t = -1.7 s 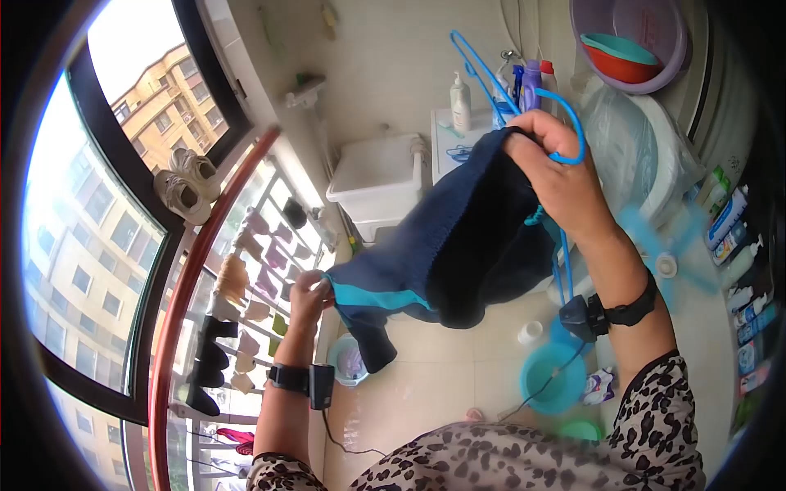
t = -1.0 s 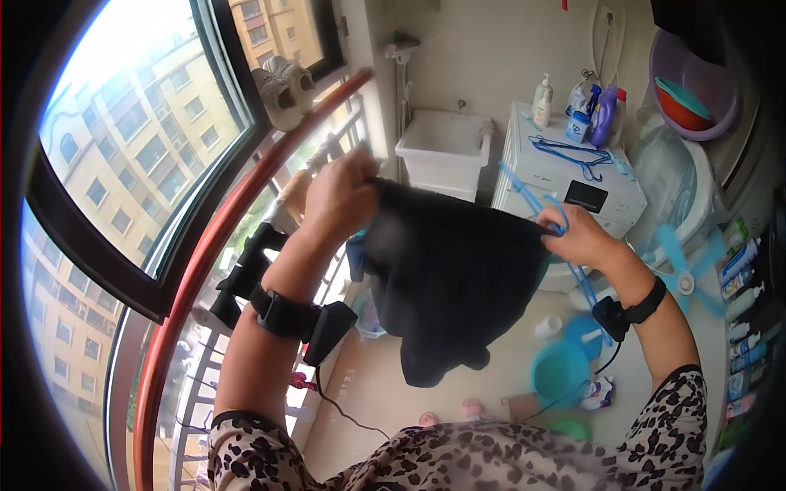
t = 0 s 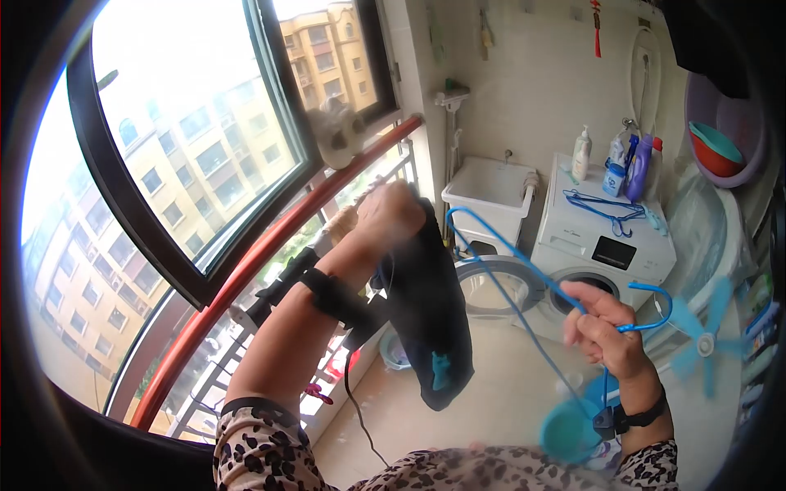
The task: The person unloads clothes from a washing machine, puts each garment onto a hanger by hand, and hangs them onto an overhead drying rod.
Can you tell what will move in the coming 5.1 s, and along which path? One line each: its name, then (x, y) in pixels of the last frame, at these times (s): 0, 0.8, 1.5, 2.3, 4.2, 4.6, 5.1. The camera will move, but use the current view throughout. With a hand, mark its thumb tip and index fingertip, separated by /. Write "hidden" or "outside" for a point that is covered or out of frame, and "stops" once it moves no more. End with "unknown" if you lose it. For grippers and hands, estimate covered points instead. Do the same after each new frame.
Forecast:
navy garment with teal trim: (426, 301) (466, 300) (406, 321) (420, 267) hidden hidden hidden
blue hanger: (553, 301) (523, 286) (431, 260) (391, 209) hidden hidden hidden
left hand: (405, 208)/(406, 204) (488, 264)/(473, 249) (382, 255)/(371, 250) (340, 234)/(326, 230) unknown
right hand: (587, 318)/(568, 285) (507, 281)/(499, 261) (530, 322)/(536, 317) (605, 204)/(606, 166) unknown

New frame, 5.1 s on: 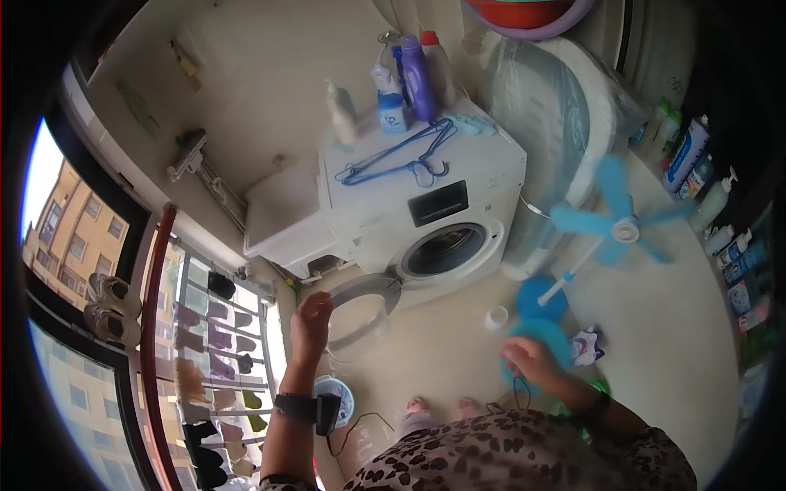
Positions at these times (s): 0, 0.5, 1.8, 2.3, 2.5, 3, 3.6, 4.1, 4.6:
blue hanger: (399, 155) (402, 149) (454, 340) (517, 382) (519, 397) (505, 397) (494, 394) (494, 394) (501, 357)
yellow patterned sleeveless top: hidden hidden hidden hidden hidden hidden hidden (431, 254) (414, 254)
left hand: (329, 305)/(327, 299) (374, 172)/(374, 164) (429, 350)/(432, 350) (444, 247)/(441, 243) (443, 240)/(441, 236) (440, 240)/(439, 237) (437, 237)/(437, 234) (422, 258)/(426, 256) (385, 254)/(392, 258)
right hand: (509, 354)/(503, 349) (522, 366)/(520, 363) (472, 343)/(478, 339) (530, 383)/(529, 383) (520, 419)/(520, 418) (502, 426)/(502, 427) (494, 420)/(494, 421) (499, 409)/(498, 409) (499, 371)/(503, 366)

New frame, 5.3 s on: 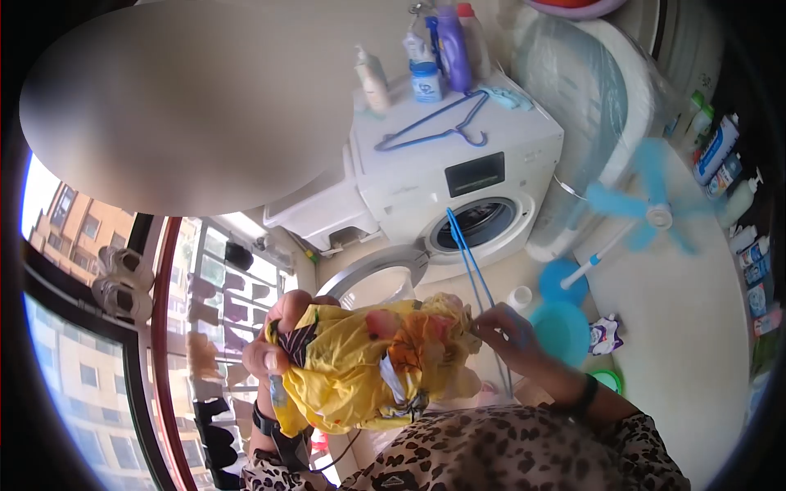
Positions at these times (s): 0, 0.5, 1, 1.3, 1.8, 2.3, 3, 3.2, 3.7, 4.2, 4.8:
blue hanger: (481, 301) (471, 315) (120, 427) (140, 453) (337, 464) (261, 444) (308, 409) (283, 433) (181, 448) (161, 451) (262, 428)
yellow patterned sleeveless top: (368, 362) (266, 421) (219, 485) (221, 486) (173, 442) (250, 457) (246, 444) (228, 448) (223, 447) (236, 440) (240, 434)
left hand: (271, 367)/(286, 340) (151, 403)/(153, 401) (171, 420)/(171, 401) (194, 449)/(202, 431) unknown
right hand: (478, 335)/(477, 321) (472, 281)/(465, 277) (134, 440)/(143, 432) (129, 451)/(130, 433) (298, 433)/(296, 418) (176, 384)/(182, 377) (239, 360)/(263, 360) (254, 426)/(279, 419) (117, 414)/(129, 404) (114, 429)/(122, 408) (223, 406)/(238, 395)

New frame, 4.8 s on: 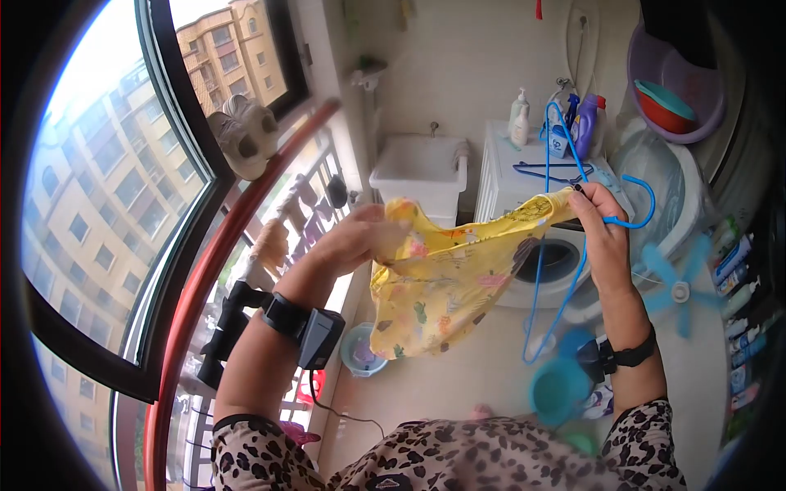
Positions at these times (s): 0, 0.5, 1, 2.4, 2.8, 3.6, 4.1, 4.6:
blue hanger: (565, 227) (477, 252) (479, 258) (460, 235) (441, 212) (417, 230) (429, 268) (433, 187)
yellow patterned sleeveless top: (448, 273) (413, 311) (415, 325) (417, 304) (378, 322) (347, 345) (375, 348) (391, 338)
left hand: (397, 227)/(400, 224) (319, 226)/(324, 226) (326, 237)/(334, 206) (373, 240)/(364, 241) (339, 223)/(337, 235) (337, 250)/(337, 250) (316, 249)/(333, 253) (322, 236)/(340, 248)
right hand: (574, 194)/(565, 201) (491, 287)/(483, 265) (506, 300)/(495, 283) (493, 246)/(489, 214) (512, 285)/(519, 268) (577, 251)/(548, 238) (593, 294)/(567, 265) (435, 319)/(420, 312)

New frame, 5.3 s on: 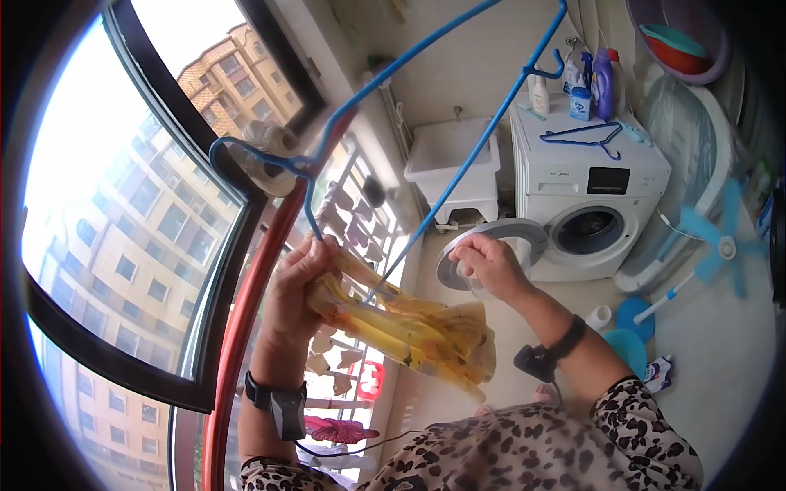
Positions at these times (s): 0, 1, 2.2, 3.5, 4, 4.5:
blue hanger: (387, 147) (405, 125) (439, 237) (377, 206) hidden hidden
yellow patterned sleeveless top: (411, 331) (415, 302) (468, 294) (411, 289) (381, 155) hidden
left hand: (320, 245)/(341, 248) (328, 207)/(351, 212) (364, 250)/(369, 251) (291, 237)/(296, 226) (235, 459)/(207, 419) (580, 455)/(575, 378)
right hand: (452, 264)/(446, 261) (459, 266)/(456, 262) (565, 239)/(558, 228) (547, 186)/(551, 190) unknown

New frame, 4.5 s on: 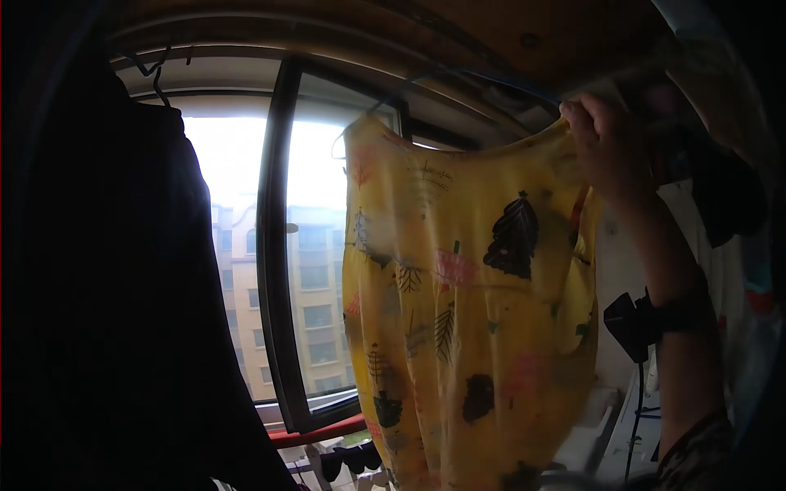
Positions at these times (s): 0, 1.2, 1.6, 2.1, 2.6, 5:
purple hanger: (681, 408) (681, 408) (681, 408) (685, 407) (676, 390) hidden
left hand: outside/(536, 488) (477, 399)/(475, 397) (630, 401)/(632, 397) (651, 403)/(654, 401) (642, 395)/(644, 396) (643, 487)/(648, 485)
right hand: (566, 102)/(571, 114) (647, 435)/(644, 437) outside unknown

